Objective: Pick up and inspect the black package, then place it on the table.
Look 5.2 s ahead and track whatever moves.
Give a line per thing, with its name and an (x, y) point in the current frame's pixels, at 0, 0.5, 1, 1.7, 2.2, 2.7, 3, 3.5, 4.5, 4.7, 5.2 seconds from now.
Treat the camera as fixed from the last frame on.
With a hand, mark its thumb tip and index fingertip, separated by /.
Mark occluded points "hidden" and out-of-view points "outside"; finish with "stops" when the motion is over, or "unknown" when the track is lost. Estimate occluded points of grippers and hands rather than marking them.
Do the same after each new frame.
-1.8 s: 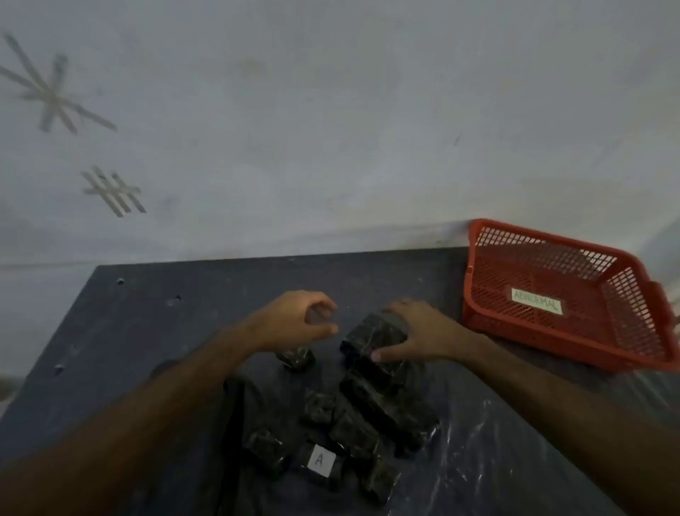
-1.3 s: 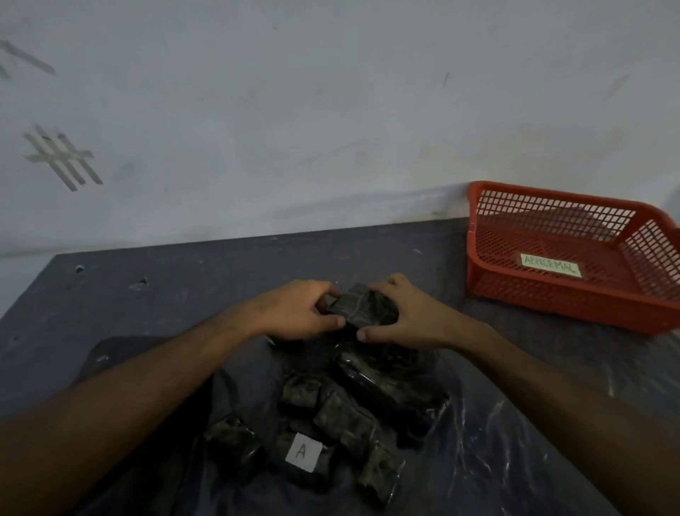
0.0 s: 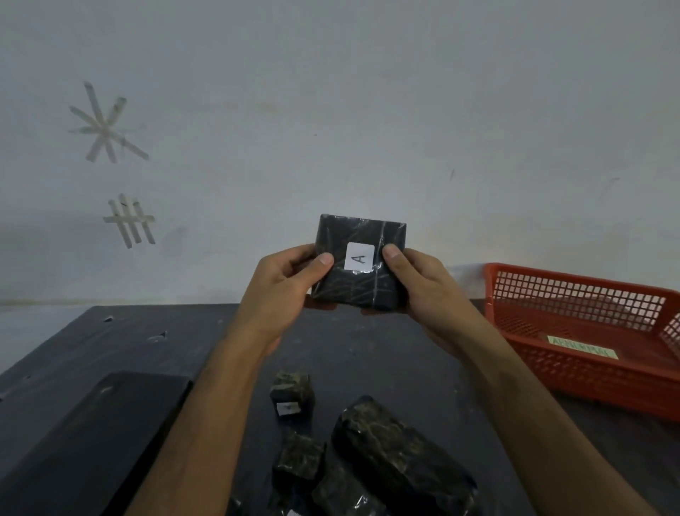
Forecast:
square black box with A label: (360, 262) (363, 271) (361, 268) (358, 280) (357, 276) (361, 275) (360, 282) (351, 270) (361, 275) (363, 270) (353, 284)
left hand: (324, 259)/(337, 252) (327, 242)/(323, 228) (330, 251)/(322, 222) (342, 251)/(358, 259) (346, 261)/(352, 262) (347, 259)/(327, 228) (348, 275)/(332, 240) (337, 262)/(319, 217) (357, 273)/(338, 233) (360, 311)/(347, 232) (371, 315)/(334, 236)
right hand: (386, 248)/(366, 259) (393, 241)/(375, 254) (393, 244)/(380, 252) (380, 245)/(356, 263) (365, 254)/(362, 251) (379, 273)/(383, 231) (370, 271)/(374, 248) (374, 259)/(370, 235) (364, 262)/(369, 233) (384, 235)/(360, 244) (377, 255)/(354, 249)

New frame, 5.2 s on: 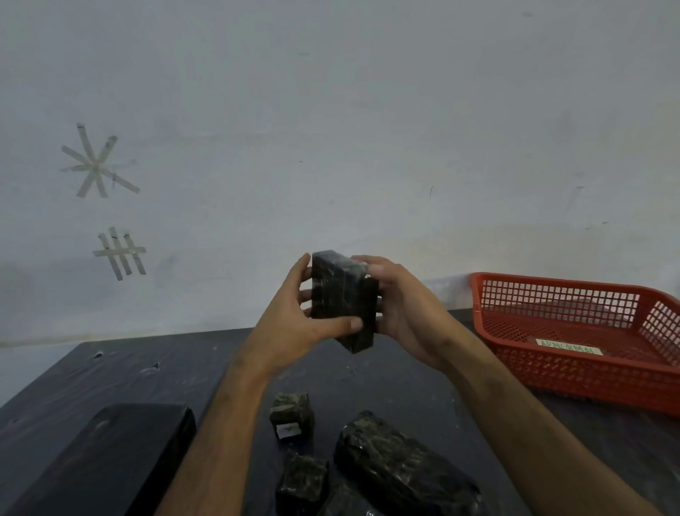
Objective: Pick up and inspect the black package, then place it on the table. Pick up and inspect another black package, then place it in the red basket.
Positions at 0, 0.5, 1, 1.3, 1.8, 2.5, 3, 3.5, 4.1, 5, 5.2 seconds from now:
square black box with A label: (344, 298) (355, 294) (352, 292) (354, 316) (369, 323) (380, 324) (373, 322) (374, 331) stops
long black wrapped package: (406, 466) (406, 466) (406, 466) (406, 466) (406, 466) (406, 466) (406, 466) (406, 466) (426, 496) (435, 432) (430, 408)
red plastic basket: (579, 338) (579, 338) (579, 338) (579, 338) (579, 338) (579, 338) (579, 338) (579, 338) (617, 348) (581, 337) (566, 326)
left hand: (363, 327)/(323, 255) (373, 343)/(338, 253) (382, 337)/(338, 255) (357, 312)/(331, 291) (347, 323)/(338, 305) (377, 352)/(360, 320) (362, 339)/(355, 315) (425, 365)/(418, 345) outside/(434, 459) (472, 450)/(433, 417) (469, 415)/(429, 392)
right hand: (365, 270)/(343, 265) (356, 278)/(339, 283) (354, 280)/(340, 286) (368, 331)/(352, 308) (366, 351)/(379, 302) (387, 314)/(405, 325) (380, 329)/(387, 326) (468, 331)/(488, 327) (507, 356)/(514, 351) (514, 365)/(512, 361) (500, 348)/(500, 345)

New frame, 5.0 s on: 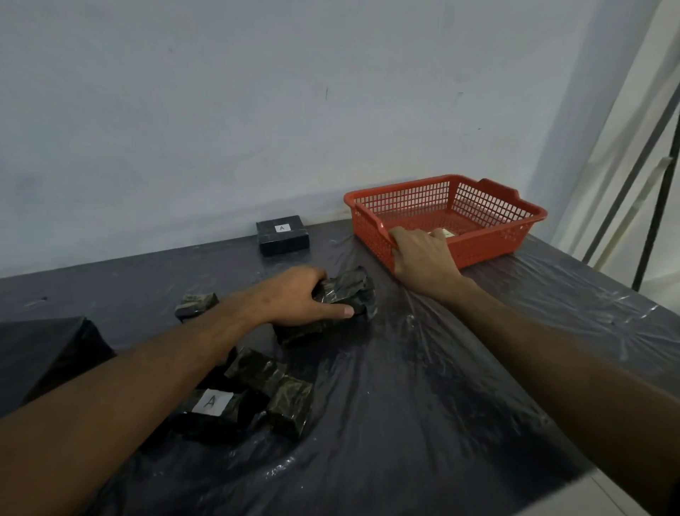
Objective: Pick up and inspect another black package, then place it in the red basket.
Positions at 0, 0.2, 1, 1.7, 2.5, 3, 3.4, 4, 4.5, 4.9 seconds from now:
long black wrapped package: (327, 304) (323, 287) (255, 181) (235, 163) (226, 155) (232, 169) (228, 158) (218, 165) (234, 169) (227, 168)
red plastic basket: (444, 221) (436, 215) (427, 214) stops
left hand: (353, 310)/(327, 295) (351, 285)/(323, 276) (249, 154)/(247, 167) (216, 165)/(210, 153) (207, 168)/(207, 148) (210, 158)/(230, 163) (207, 158)/(217, 159) (204, 177)/(193, 127) (214, 158)/(208, 136) (205, 164)/(205, 137)
right hand: (392, 248)/(392, 246) (385, 236)/(385, 235) (275, 156)/(264, 173) (231, 154)/(233, 160) (228, 143)/(214, 135) (222, 159)/(206, 164) (217, 146)/(201, 134) (234, 171)/(224, 117) (233, 158)/(225, 153) (223, 152)/(213, 148)

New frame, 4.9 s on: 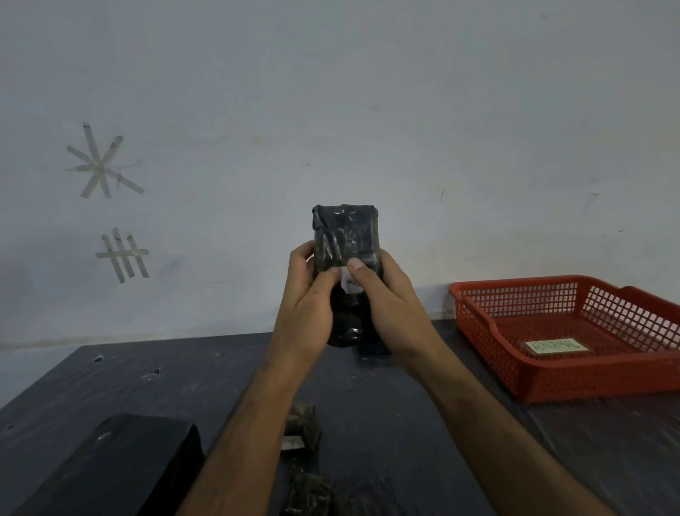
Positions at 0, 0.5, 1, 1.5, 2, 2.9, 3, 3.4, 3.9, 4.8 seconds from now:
long black wrapped package: (347, 273) (351, 282) (348, 293) (329, 284) (340, 274) (340, 262) (339, 264) (354, 281) (332, 275) (335, 279)
left hand: (332, 272)/(335, 245) (331, 258)/(351, 254) (343, 281)/(349, 280) (314, 241)/(318, 254) (343, 264)/(343, 244) (352, 295)/(341, 233) (348, 288)/(338, 236) (369, 314)/(343, 230) (332, 270)/(321, 241) (334, 276)/(313, 247)
right hand: (352, 262)/(342, 257) (358, 243)/(326, 254) (354, 282)/(337, 253) (315, 295)/(312, 263) (352, 251)/(345, 236) (343, 288)/(343, 237) (353, 276)/(346, 232) (364, 267)/(347, 262) (337, 284)/(339, 249) (345, 303)/(339, 252)

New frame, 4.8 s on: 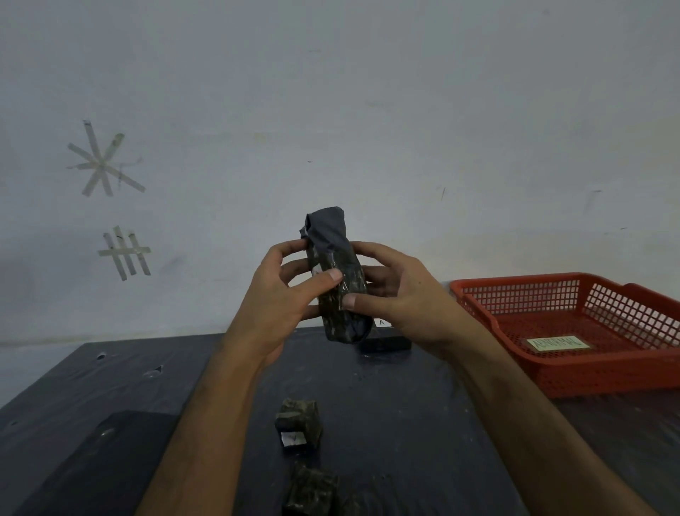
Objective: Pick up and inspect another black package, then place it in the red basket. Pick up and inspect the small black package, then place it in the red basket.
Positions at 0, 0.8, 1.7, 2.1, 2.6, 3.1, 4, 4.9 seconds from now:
long black wrapped package: (337, 276) (334, 279) (387, 245) (424, 247) (491, 259) (503, 271) (513, 308) (514, 313)
left hand: (336, 273)/(315, 245) (338, 277)/(315, 244) (371, 252)/(364, 212) (416, 254)/(404, 221) (475, 257)/(457, 239) (480, 262)/(463, 262) (510, 311)/(487, 286) (402, 430)/(404, 416)
right hand: (348, 300)/(341, 249) (338, 293)/(337, 251) (386, 261)/(381, 227) (423, 261)/(435, 228) (498, 256)/(480, 257) (543, 248)/(523, 267) (541, 326)/(522, 298) (412, 443)/(400, 404)

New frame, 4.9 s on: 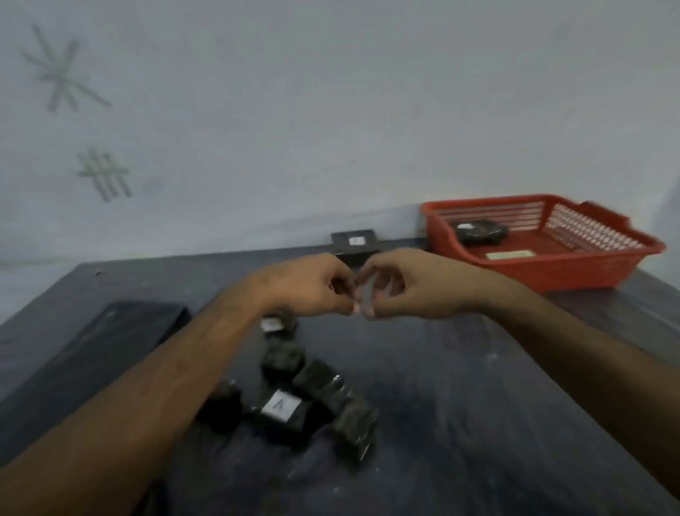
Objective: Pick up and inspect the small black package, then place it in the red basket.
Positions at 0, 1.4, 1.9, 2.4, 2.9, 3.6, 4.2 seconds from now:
small black wrapped package: hidden (298, 126) (316, 140) (317, 144) (314, 125) (313, 145) (311, 140)
left hand: (356, 310)/(360, 301) (283, 143)/(282, 116) (292, 138)/(299, 124) (299, 145)/(300, 125) (286, 133)/(296, 114) (295, 148)/(294, 129) (289, 142)/(287, 124)
right hand: (361, 315)/(357, 291) (294, 138)/(298, 112) (309, 119)/(313, 145) (313, 130)/(303, 140) (314, 133)/(306, 130) (307, 135)/(308, 160) (310, 137)/(303, 133)

